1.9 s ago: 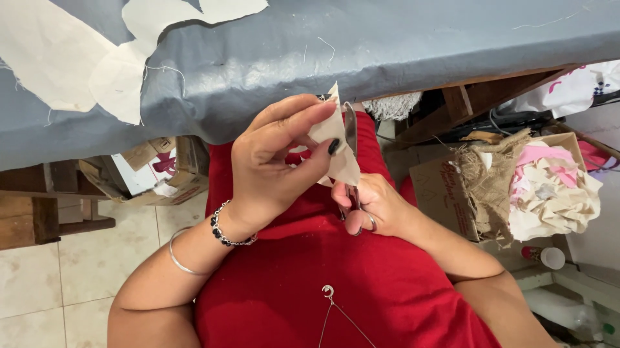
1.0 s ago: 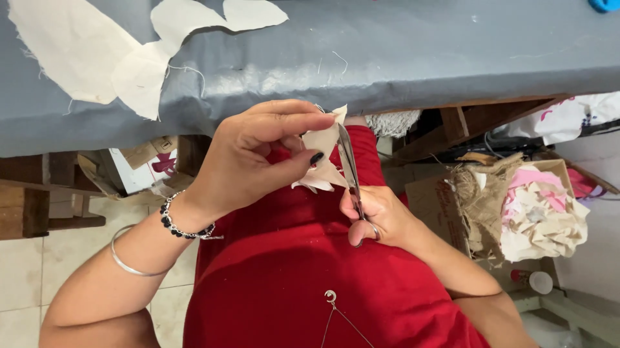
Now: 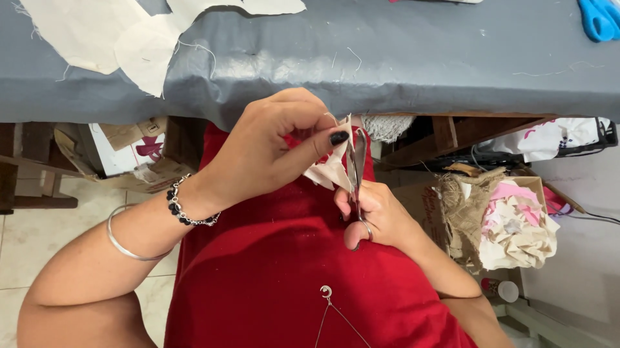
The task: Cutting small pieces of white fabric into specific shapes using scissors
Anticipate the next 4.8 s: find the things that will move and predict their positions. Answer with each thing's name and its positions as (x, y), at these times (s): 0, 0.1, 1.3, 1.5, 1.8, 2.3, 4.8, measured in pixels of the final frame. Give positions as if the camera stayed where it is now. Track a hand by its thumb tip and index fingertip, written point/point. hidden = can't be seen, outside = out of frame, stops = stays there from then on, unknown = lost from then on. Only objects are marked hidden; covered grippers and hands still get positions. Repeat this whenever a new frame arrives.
silver metal scissors: (356, 179) (355, 177) (352, 176) (351, 175) (350, 176) (403, 155) (386, 155)
small scalloped white fabric piece: (332, 162) (330, 162) (324, 174) (320, 173) (317, 167) (319, 158) outside
left hand: (340, 134)/(316, 150) (339, 130)/(312, 147) (338, 140)/(326, 153) (336, 141)/(323, 152) (329, 142)/(325, 149) (330, 128)/(323, 136) unknown
right hand: (357, 241)/(349, 213) (356, 240)/(348, 212) (347, 228)/(349, 214) (351, 233)/(349, 214) (351, 236)/(348, 215) (366, 211)/(357, 180) (371, 195)/(362, 185)

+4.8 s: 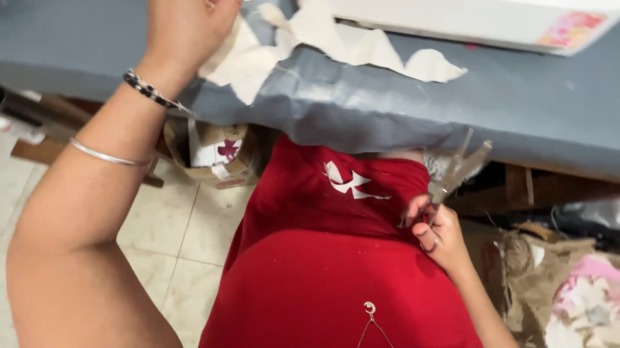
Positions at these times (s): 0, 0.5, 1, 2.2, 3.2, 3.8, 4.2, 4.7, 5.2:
silver metal scissors: (442, 191) (424, 188) (439, 153) (488, 155) (418, 179) (412, 176) (409, 175) stops
long white fabric strip: hidden (237, 33) hidden (412, 89) (468, 71) (460, 66) (451, 65) (439, 60) (432, 66)
right hand: (419, 227)/(412, 217) (399, 226)/(398, 215) (406, 226)/(379, 151) (417, 166)/(435, 152) (386, 237)/(394, 199) (383, 230)/(397, 206) (379, 227)/(396, 206) (377, 222)/(398, 207) (380, 231)/(395, 207)

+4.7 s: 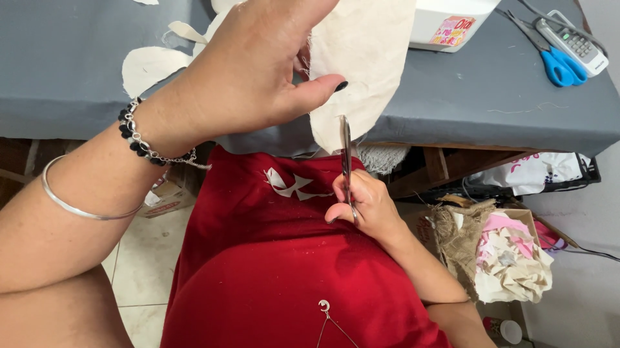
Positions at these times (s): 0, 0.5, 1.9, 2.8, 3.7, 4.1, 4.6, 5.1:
silver metal scissors: (347, 168) (347, 172) (349, 168) (350, 165) (357, 159) (357, 156) (349, 164) (352, 161)
long white fabric strip: (360, 58) (354, 64) (358, 73) (365, 78) (389, 76) (382, 77) (349, 98) (359, 95)
left hand: (334, 83)/(332, 33) (331, 110)/outside (326, 139)/outside (324, 153)/(379, 26) (336, 174)/(381, 57) (343, 184)/(371, 53) (328, 97)/(350, 58) (329, 106)/(329, 26)
right hand: (328, 218)/(345, 200) (333, 226)/(342, 201) (334, 222)/(345, 200) (336, 223)/(345, 201) (346, 220)/(335, 182) (344, 218)/(348, 197) (333, 220)/(345, 198) (340, 223)/(344, 198)

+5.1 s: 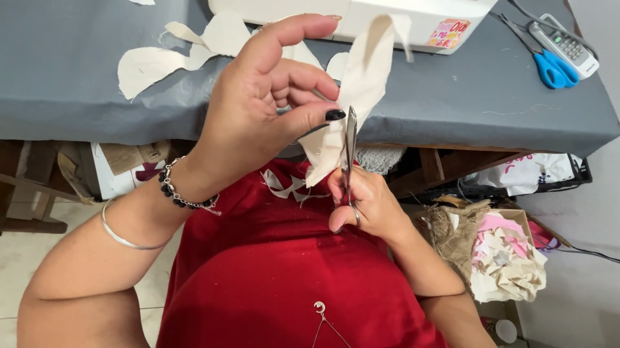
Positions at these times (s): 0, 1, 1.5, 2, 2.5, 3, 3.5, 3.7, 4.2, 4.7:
silver metal scissors: (350, 162) (350, 157) (350, 156) (354, 154) (354, 151) (345, 168) (344, 160) (339, 161) (338, 163) (461, 179)
long white fabric strip: (356, 97) (348, 94) (333, 98) (328, 137) (359, 107) (347, 101) (332, 112) (333, 112) (338, 113) (337, 119)
left hand: (327, 107)/(327, 28) (330, 111)/(325, 37) (328, 108)/(323, 40) (329, 120)/(336, 51) (343, 129)/(336, 135) (338, 137)/(321, 139) (337, 84)/(291, 110) (336, 85)/(300, 117) (335, 85)/(298, 118) (342, 84)/(354, 98)
right hand: (337, 224)/(341, 199) (341, 223)/(343, 196) (339, 221)/(347, 196) (345, 221)/(347, 193) (351, 224)/(344, 197) (345, 230)/(344, 202) (342, 229)/(344, 202) (339, 229)/(344, 202) (339, 231)/(344, 203) (410, 233)/(386, 185)

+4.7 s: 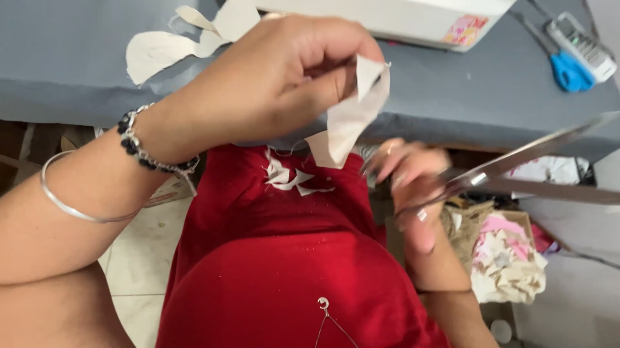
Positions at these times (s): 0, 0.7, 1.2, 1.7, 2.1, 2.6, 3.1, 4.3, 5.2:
silver metal scissors: (475, 181) (455, 136) (460, 102) (378, 38) (442, 32) (462, 69) (414, 138) (386, 153) (336, 164)
long white fabric strip: (353, 114) (322, 121) (285, 100) (283, 38) (279, 26) (284, 95) (290, 128) (264, 113) (276, 103)
left hand: (360, 77)/(372, 93) (226, 97)/(229, 91) (179, 85)/(177, 79) (187, 4)/(167, 21) outside (301, 128)/(299, 108) (285, 170)/(279, 153) (289, 138)/(243, 71) (314, 135)/(229, 57)
right hand: (419, 234)/(395, 184) (400, 139)/(411, 142) (389, 102)/(399, 98) (361, 59)/(381, 52) (388, 42)/(401, 39) (363, 101)/(371, 100) (351, 161)/(355, 159) (342, 197)/(338, 161) (326, 230)/(318, 200)

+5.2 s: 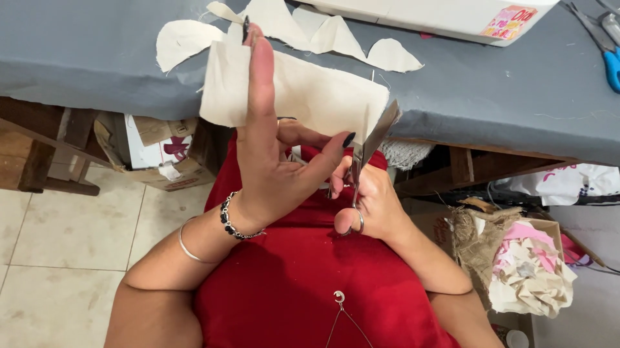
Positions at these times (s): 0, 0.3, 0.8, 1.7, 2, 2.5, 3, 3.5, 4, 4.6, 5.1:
silver metal scissors: (360, 159) (361, 160) (360, 162) (359, 167) (360, 168) (354, 174) (354, 169) (361, 167) (362, 162) (360, 160) (351, 159)
long white fabric strip: (305, 94) (305, 94) (298, 89) (304, 108) (305, 101) (302, 104) (306, 100) (312, 102) (311, 95) (305, 76) (318, 72)
left hand: (341, 129)/(260, 45) (342, 130)/(257, 47) (336, 128)/(245, 37) (338, 136)/(255, 47) (340, 134)/(248, 41) (345, 132)/(250, 42) (346, 132)/(245, 39) (342, 143)/(268, 35) (342, 140)/(261, 19) (325, 133)/outside (295, 105)/(302, 81)
right hand: (348, 227)/(339, 195) (344, 223)/(341, 197) (340, 223)/(346, 202) (343, 228)/(340, 203) (343, 227)/(342, 205) (342, 241)/(335, 204) (340, 231)/(341, 208) (348, 234)/(341, 200) (352, 229)/(349, 207) (349, 232)/(353, 210) (336, 224)/(343, 204)

